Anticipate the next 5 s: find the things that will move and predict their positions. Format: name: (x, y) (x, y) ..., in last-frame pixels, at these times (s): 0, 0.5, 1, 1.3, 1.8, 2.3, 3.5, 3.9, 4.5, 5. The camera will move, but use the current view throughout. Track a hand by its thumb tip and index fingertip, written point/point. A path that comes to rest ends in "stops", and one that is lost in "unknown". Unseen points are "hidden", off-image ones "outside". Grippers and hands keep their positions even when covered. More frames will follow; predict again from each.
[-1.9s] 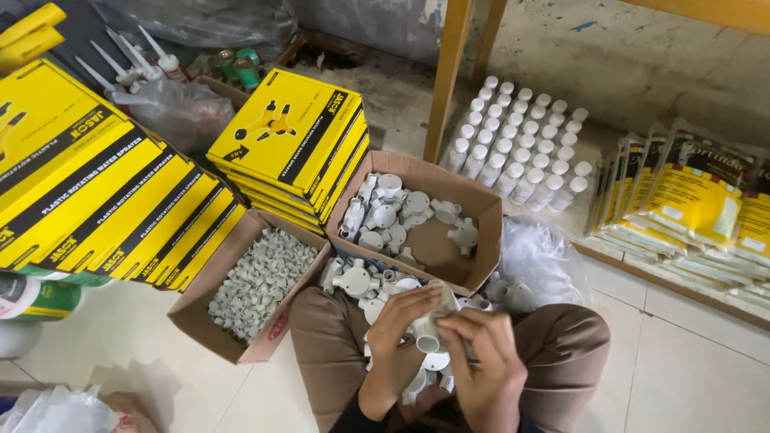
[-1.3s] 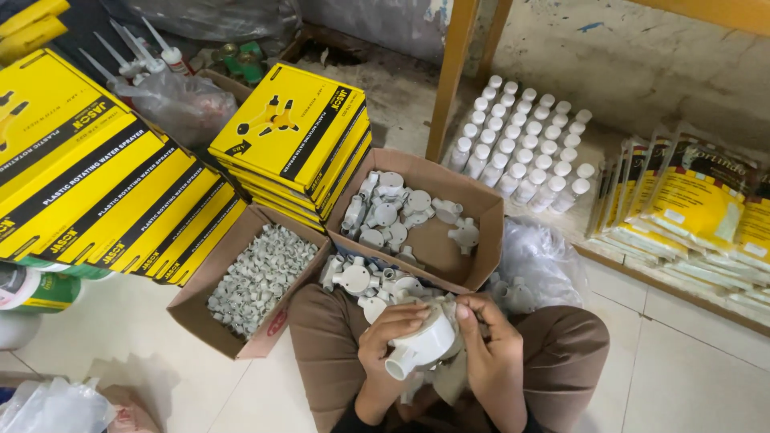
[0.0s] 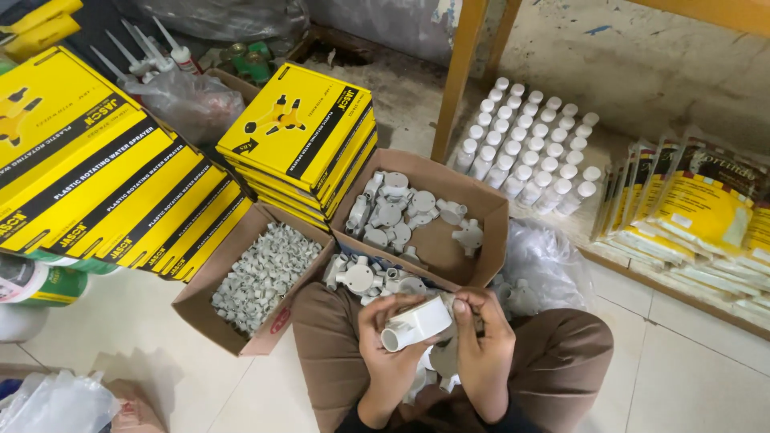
white round conduit junction box: (421, 322) (418, 316) (434, 308) (439, 317) (444, 324) (441, 318) (429, 303) (420, 305) (413, 301) (432, 298)
beige wiping cloth: (448, 349) (437, 359) (477, 320) (460, 327) (459, 321) (477, 312) (458, 329) (458, 318) (445, 347) (444, 349)
left hand: (437, 337)/(394, 303) (435, 327)/(385, 294) (450, 326)/(417, 290) (421, 322)/(430, 304) (452, 341)/(441, 311) (446, 344)/(427, 304) (432, 303)/(424, 286) (384, 297)/(417, 258) (396, 288)/(404, 260) (424, 295)/(438, 280)
right hand: (461, 302)/(455, 303) (442, 317)/(439, 299) (477, 318)/(483, 310) (456, 321)/(440, 305) (460, 332)/(448, 320) (478, 321)/(483, 317) (461, 310)/(464, 302) (436, 337)/(427, 334) (428, 344)/(428, 343) (453, 322)/(450, 315)

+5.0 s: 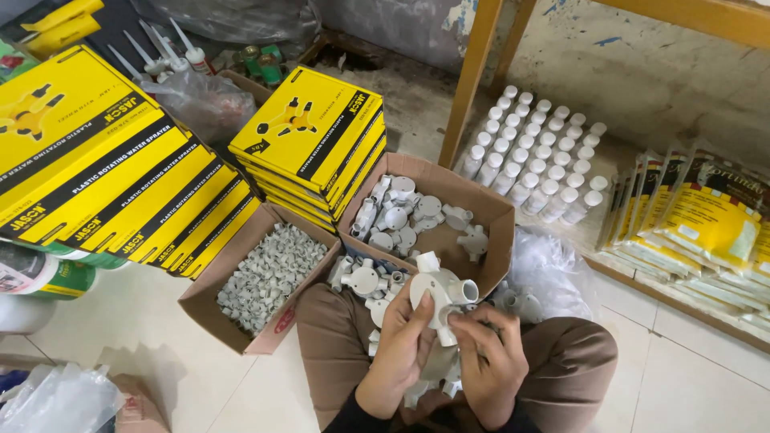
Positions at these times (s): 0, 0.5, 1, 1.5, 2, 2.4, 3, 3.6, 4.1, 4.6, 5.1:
white round conduit junction box: (437, 298) (439, 300) (439, 303) (438, 304) (424, 280) (439, 316) (425, 355) (420, 350) stops
beige wiping cloth: (448, 349) (457, 334) (477, 315) (450, 367) (461, 359) (482, 362) (456, 385) (480, 376) (475, 271) (454, 260) (453, 238)
left hand: (428, 296)/(443, 281) (430, 295)/(444, 282) (424, 297)/(441, 289) (423, 299)/(434, 268) (422, 293)/(408, 260) (438, 309)/(420, 289) (422, 340)/(410, 319) (402, 307)/(398, 288) (446, 216)/(449, 211) (443, 210)/(449, 214) (450, 196)/(431, 208)
right hand: (457, 323)/(454, 315) (469, 328)/(456, 330) (491, 293)/(491, 291) (458, 312)/(448, 297) (498, 332)/(486, 335) (477, 323)/(465, 317) (437, 356)/(449, 373) (465, 340)/(467, 343) (484, 228)/(473, 216) (462, 223)/(463, 214) (459, 213)/(462, 206)

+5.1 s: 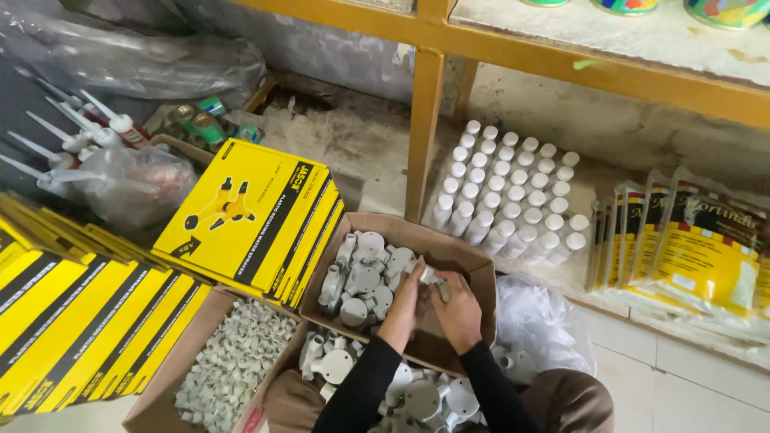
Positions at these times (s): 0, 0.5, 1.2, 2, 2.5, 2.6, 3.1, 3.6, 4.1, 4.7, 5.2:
white round conduit junction box: (430, 278) (404, 406) outside outside outside outside outside outside outside outside outside
beige wiping cloth: (431, 318) outside outside outside outside outside outside outside outside outside outside
left hand: (422, 264)/(404, 271) (366, 396)/(399, 344) outside outside outside outside outside outside outside outside outside
right hand: (434, 287)/(437, 277) outside/(516, 412) outside outside outside outside outside outside outside outside outside

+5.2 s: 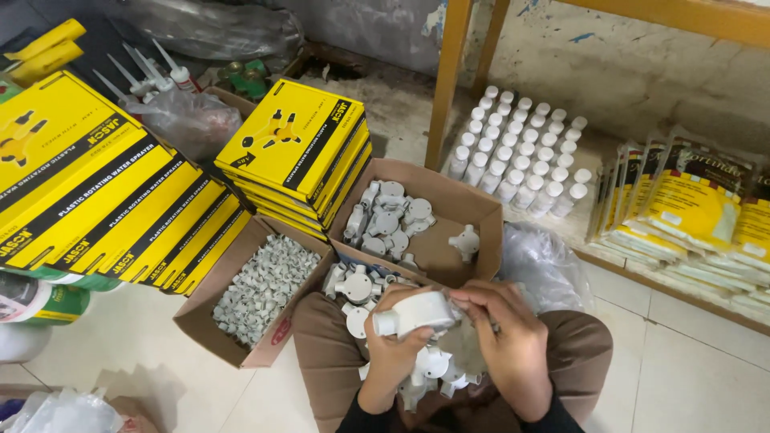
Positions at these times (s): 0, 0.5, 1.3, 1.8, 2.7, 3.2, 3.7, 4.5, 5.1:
white round conduit junction box: (420, 314) (402, 296) (428, 311) (430, 320) (429, 318) (436, 335) (434, 324) (469, 331) (431, 332)
beige wiping cloth: (467, 337) (454, 326) (462, 335) (476, 334) (442, 304) (452, 296) (450, 295) (499, 323) (443, 300)
left hand: (432, 327)/(426, 290) (391, 301)/(388, 288) (425, 326)/(421, 296) (454, 337)/(422, 300) (430, 304)/(434, 273) (444, 341)/(438, 289) (441, 336)/(436, 283) (484, 355)/(459, 286) (423, 360)/(440, 296)
right hand: (468, 299)/(455, 293) (503, 294)/(498, 294) (477, 321)/(467, 317) (491, 344)/(485, 331) (438, 359)/(419, 344) (461, 330)/(451, 316) (459, 329)/(442, 312) (501, 312)/(491, 301) (451, 334)/(427, 325)

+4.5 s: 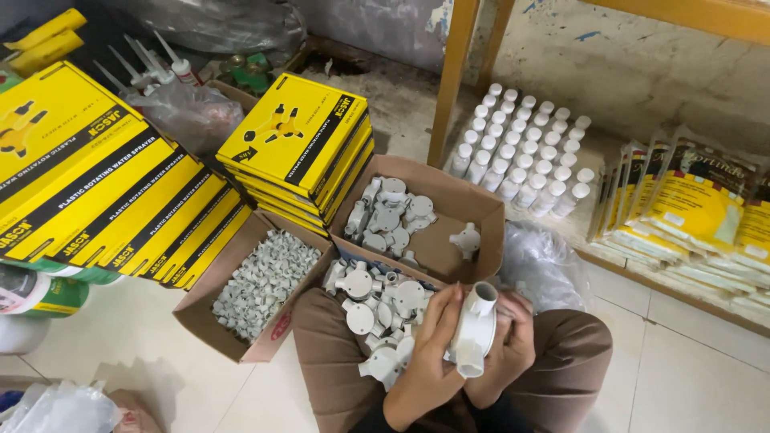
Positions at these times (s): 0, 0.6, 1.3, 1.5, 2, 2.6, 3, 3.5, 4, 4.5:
white round conduit junction box: (474, 330) (436, 330) (438, 337) (441, 340) (428, 340) (436, 317) (396, 296) (317, 310) (286, 321) (270, 316)
beige wiping cloth: (503, 322) (448, 299) (447, 305) (452, 319) (479, 360) (451, 347) (438, 296) (362, 342) (279, 344) (275, 337)
left hand: (489, 354)/(464, 285) (428, 358)/(445, 294) (444, 369)/(451, 313) (440, 375)/(442, 293) (389, 349)/(431, 313) (408, 318)/(424, 303) (413, 309)/(378, 260) (313, 311)/(269, 294) (277, 326)/(253, 310) (224, 335)/(233, 308)
right hand: (506, 311)/(495, 299) (456, 332)/(431, 323) (456, 345)/(428, 331) (459, 361)/(450, 352) (490, 330)/(466, 298) (466, 296)/(464, 273) (451, 307)/(452, 282) (370, 317)/(372, 286) (291, 367)/(267, 357) (283, 362)/(256, 352)

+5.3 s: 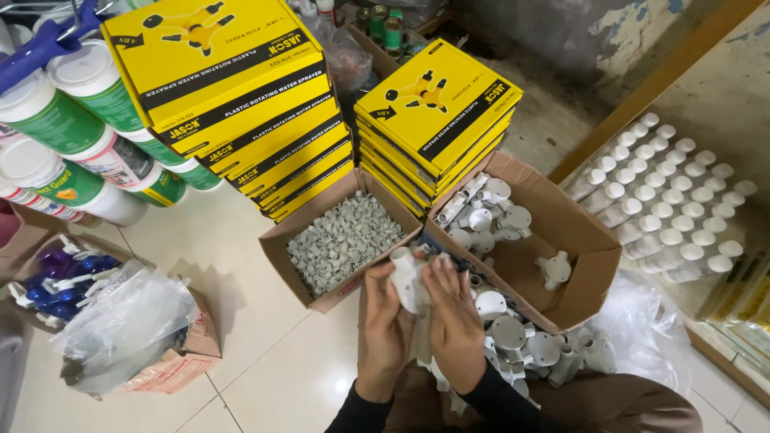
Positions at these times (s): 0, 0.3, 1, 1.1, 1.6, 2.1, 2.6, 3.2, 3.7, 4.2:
white round conduit junction box: (410, 284) (420, 276) (468, 309) (487, 322) (494, 333) stops
white round conduit junction box: (555, 269) (555, 269) (555, 269) (555, 269) (555, 269) (555, 269) (555, 269) (555, 269) (555, 258) (591, 225)
beige wiping cloth: (422, 331) (416, 337) (502, 376) (503, 385) (507, 402) (540, 397) (532, 355) (508, 346) (517, 336) (576, 284)
left hand: (395, 287)/(398, 267) (404, 290)/(401, 272) (442, 291)/(458, 279) (464, 299)/(479, 295) (514, 329)/(500, 311) (496, 316)/(496, 293) (557, 251)/(558, 246) (521, 266)/(520, 273) (543, 255)/(545, 250) (579, 228)/(567, 212)
right hand: (429, 300)/(430, 276) (414, 306)/(401, 285) (525, 339)/(508, 316) (525, 354)/(517, 331) (517, 367)/(514, 347) (567, 359)/(539, 352) (555, 276)/(553, 268) (516, 296)/(518, 287) (529, 278)/(526, 276) (571, 275)/(589, 246)

